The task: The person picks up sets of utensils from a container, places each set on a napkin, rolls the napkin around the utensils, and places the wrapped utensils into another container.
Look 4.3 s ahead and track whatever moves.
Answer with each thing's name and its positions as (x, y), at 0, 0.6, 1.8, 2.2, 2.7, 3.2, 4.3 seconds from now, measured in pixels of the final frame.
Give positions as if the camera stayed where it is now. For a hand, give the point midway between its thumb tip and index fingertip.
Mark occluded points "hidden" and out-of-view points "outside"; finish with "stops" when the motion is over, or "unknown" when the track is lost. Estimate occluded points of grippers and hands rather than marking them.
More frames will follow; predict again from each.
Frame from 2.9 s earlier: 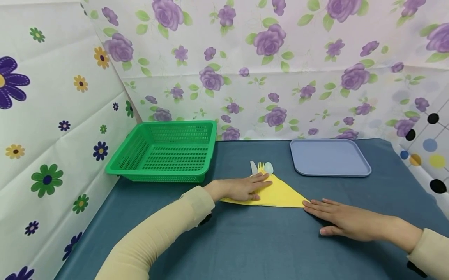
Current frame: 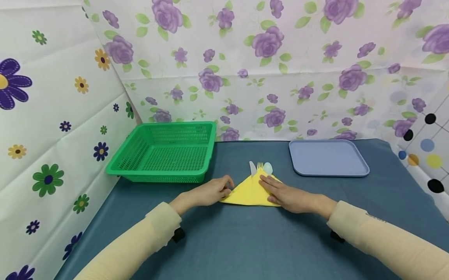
left hand: (231, 188) (226, 199) (232, 199) (246, 202) (226, 201) (221, 203) (230, 200)

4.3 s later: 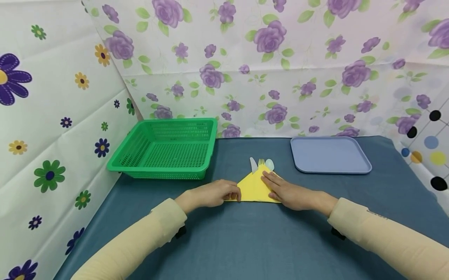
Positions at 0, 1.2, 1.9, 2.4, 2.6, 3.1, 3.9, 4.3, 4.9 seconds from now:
yellow napkin: (260, 188) (259, 188) (259, 188) (259, 188) (259, 188) (261, 189) (264, 189) (267, 189) (272, 189)
left hand: (231, 197) (222, 199) (217, 199) (216, 200) (221, 197) (255, 182) (257, 184) (260, 184) (264, 185)

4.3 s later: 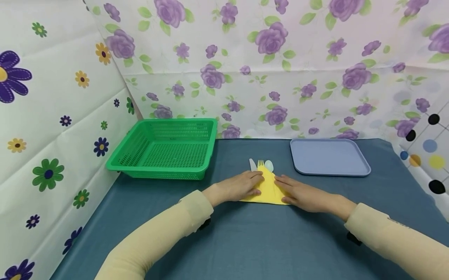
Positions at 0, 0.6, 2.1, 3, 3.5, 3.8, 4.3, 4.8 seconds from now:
right hand: (273, 189) (282, 194) (288, 191) (279, 185) (282, 181) (279, 187) (268, 188) (261, 194)

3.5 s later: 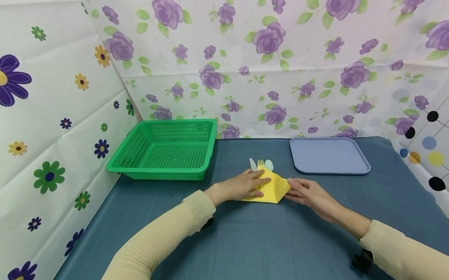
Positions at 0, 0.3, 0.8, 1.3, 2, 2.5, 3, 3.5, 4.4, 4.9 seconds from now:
yellow napkin: (269, 189) (268, 189) (266, 189) (258, 189) stops
right hand: (282, 180) (279, 186) (268, 187) (261, 194) (260, 202) (266, 188) (262, 189) (264, 184) stops

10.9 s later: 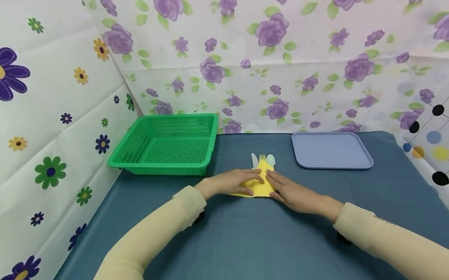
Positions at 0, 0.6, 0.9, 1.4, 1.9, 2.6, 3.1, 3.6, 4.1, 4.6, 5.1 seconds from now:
left hand: (256, 187) (253, 187) (250, 188) (241, 193) (235, 195) (228, 195) (226, 195) (226, 193) (225, 193) (226, 192) (227, 188)

